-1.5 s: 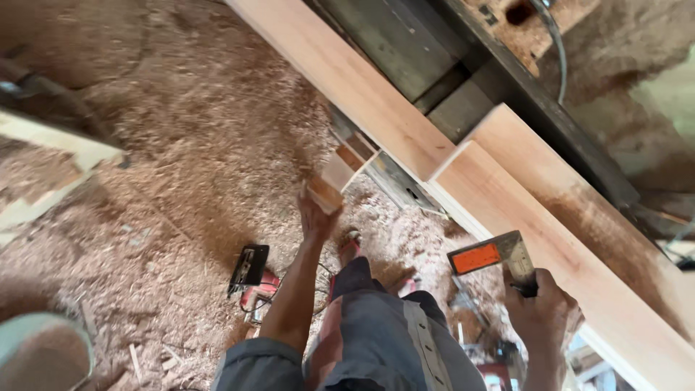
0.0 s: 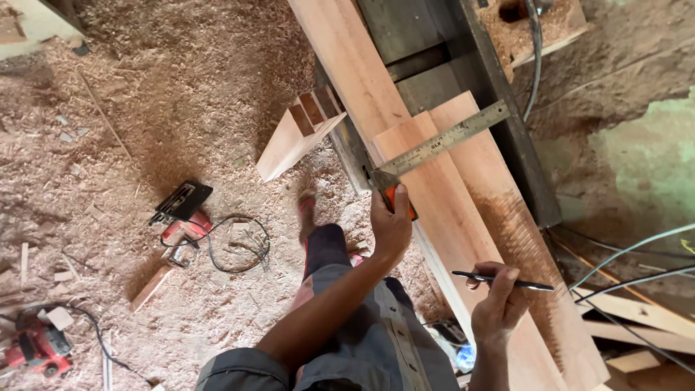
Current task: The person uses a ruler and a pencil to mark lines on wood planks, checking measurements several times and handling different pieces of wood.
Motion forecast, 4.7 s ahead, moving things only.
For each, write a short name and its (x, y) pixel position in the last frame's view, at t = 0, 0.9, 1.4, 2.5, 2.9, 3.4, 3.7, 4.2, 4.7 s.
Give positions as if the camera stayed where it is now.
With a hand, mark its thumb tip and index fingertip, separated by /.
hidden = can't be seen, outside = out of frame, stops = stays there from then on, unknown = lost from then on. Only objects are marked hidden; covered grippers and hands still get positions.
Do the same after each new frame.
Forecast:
metal try square with orange handle: (418, 157) (419, 157) (434, 157) (548, 364) (559, 379) (564, 386) (565, 385) (561, 376) (571, 378)
black pencil: (503, 281) (419, 166) hidden outside outside outside outside outside outside
left hand: (401, 187)/(401, 187) (390, 196)/(388, 195) (400, 199)/(396, 196) (502, 385)/(532, 386) outside outside outside outside/(534, 383) outside/(530, 384)
right hand: (514, 272)/(480, 269) (400, 166)/(394, 170) (383, 169)/(387, 166) (508, 384)/(497, 377) outside/(507, 388) outside outside/(515, 390) outside/(508, 383) outside

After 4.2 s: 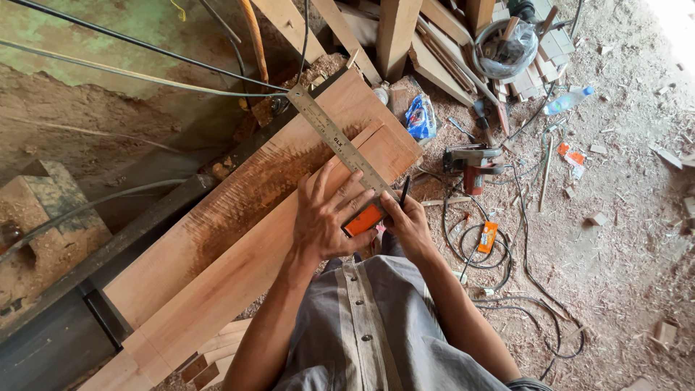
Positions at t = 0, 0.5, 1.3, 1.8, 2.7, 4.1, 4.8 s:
metal try square with orange handle: (353, 161) (348, 156) (357, 166) (446, 154) (448, 140) (326, 181) (323, 172)
black pencil: (404, 192) (379, 152) (430, 176) (476, 193) (469, 207) (387, 155) (383, 147)
narrow light wood plank: (271, 250) (271, 250) (271, 250) (277, 252) (261, 241) (255, 259) (256, 268)
left hand: (377, 232)/(365, 193) (376, 240)/(369, 195) (377, 240)/(370, 198) (304, 265)/(295, 217) (277, 271)/(237, 213) (304, 165)/(281, 150) (310, 174)/(289, 154)
right hand: (386, 196)/(381, 209) (367, 152)/(366, 142) (418, 172)/(415, 188) (451, 184)/(452, 196) (453, 190)/(443, 176) (366, 159)/(381, 151) (381, 142)/(375, 145)

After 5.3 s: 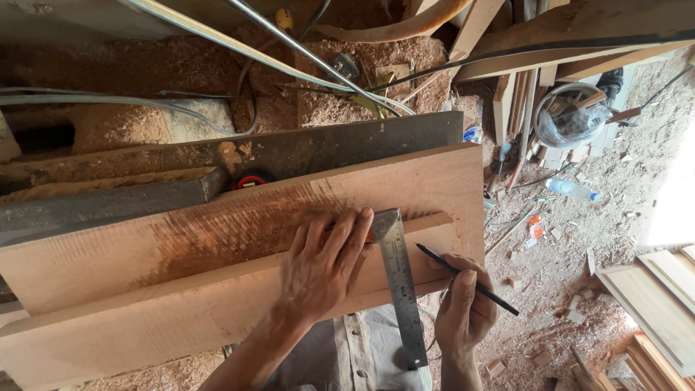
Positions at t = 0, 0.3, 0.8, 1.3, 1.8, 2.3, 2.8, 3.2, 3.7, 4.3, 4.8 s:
metal try square with orange handle: (396, 266) (397, 266) (400, 270) (400, 275) (374, 290) (214, 336) (79, 319) (53, 347) (77, 340) (87, 340) (41, 331)
black pencil: (467, 279) (462, 278) (439, 323) (519, 278) (515, 299) (316, 312) (147, 288) (115, 282) (138, 279) (152, 275) (28, 381)
left hand: (368, 250)/(367, 211) (368, 249)/(368, 213) (371, 249)/(371, 211) (372, 252)/(369, 218) (358, 262)/(332, 238) outside/(232, 366) (132, 345)/(113, 325) (78, 336)/(55, 305) (97, 339)/(81, 290) (100, 336)/(78, 293) (86, 339)/(56, 294)
right hand: (471, 273)/(456, 257) (461, 270)/(450, 251) (438, 313)/(434, 320) (517, 268)/(501, 244) (507, 285)/(478, 266) (305, 304)/(303, 291) (138, 288)/(126, 269) (111, 292)/(103, 269) (137, 286)/(124, 265) (150, 283)/(134, 270) outside/(42, 367)

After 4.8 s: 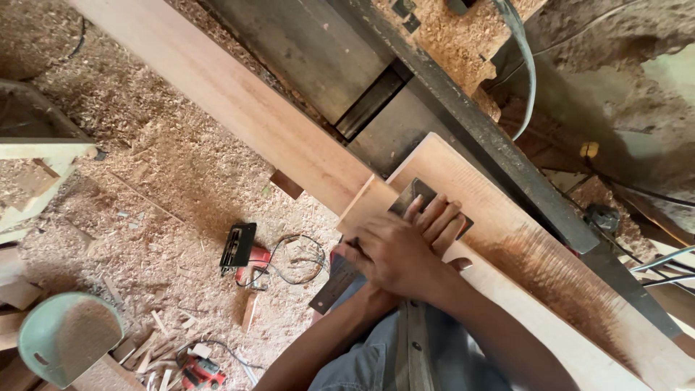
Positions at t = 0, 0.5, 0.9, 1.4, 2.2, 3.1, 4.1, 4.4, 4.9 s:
metal try square with orange handle: (389, 217) (389, 228) (387, 210) outside outside outside outside stops
black pencil: (356, 245) (429, 282) (509, 321) outside outside outside outside stops
narrow light wood plank: (494, 304) (494, 304) (494, 304) (494, 304) (491, 286) (524, 311) (538, 257) (543, 263) (544, 260)
left hand: (466, 270)/(463, 219) (472, 260)/(461, 213) (470, 219)/(452, 203) outside (491, 344)/(575, 319) (573, 352)/(644, 352) (583, 339)/(666, 299) (584, 339)/(669, 303) (571, 330)/(673, 291)
right hand: (346, 245)/(361, 241) (328, 294)/(329, 282) (509, 323)/(515, 317) (539, 382)/(549, 379) outside outside outside stops

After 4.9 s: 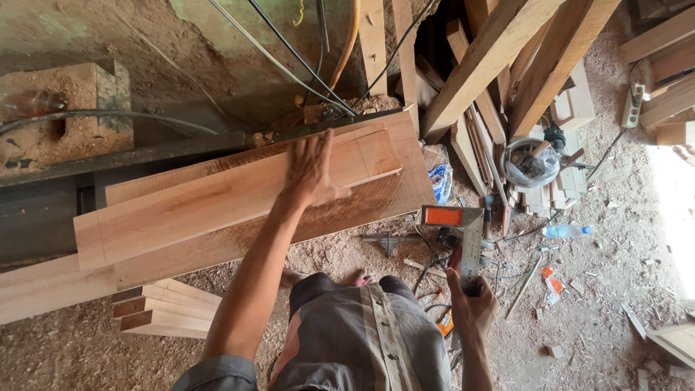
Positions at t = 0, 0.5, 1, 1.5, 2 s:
metal try square with orange handle: (470, 236) (463, 232) (367, 196) (331, 198) (355, 201)
black pencil: (471, 287) (465, 284) (394, 242) (370, 267) (472, 250)
narrow light wood plank: (244, 198) (239, 229) (250, 225) stops
left hand: (346, 199)/(327, 130) (341, 232)/(318, 168) (353, 197)/(339, 162) (314, 174)/(308, 154) (339, 168)/(328, 145)
right hand: (452, 274)/(460, 290) (445, 273)/(454, 288) (374, 242)/(384, 243) (364, 269)/(364, 271) (466, 243)/(444, 253)

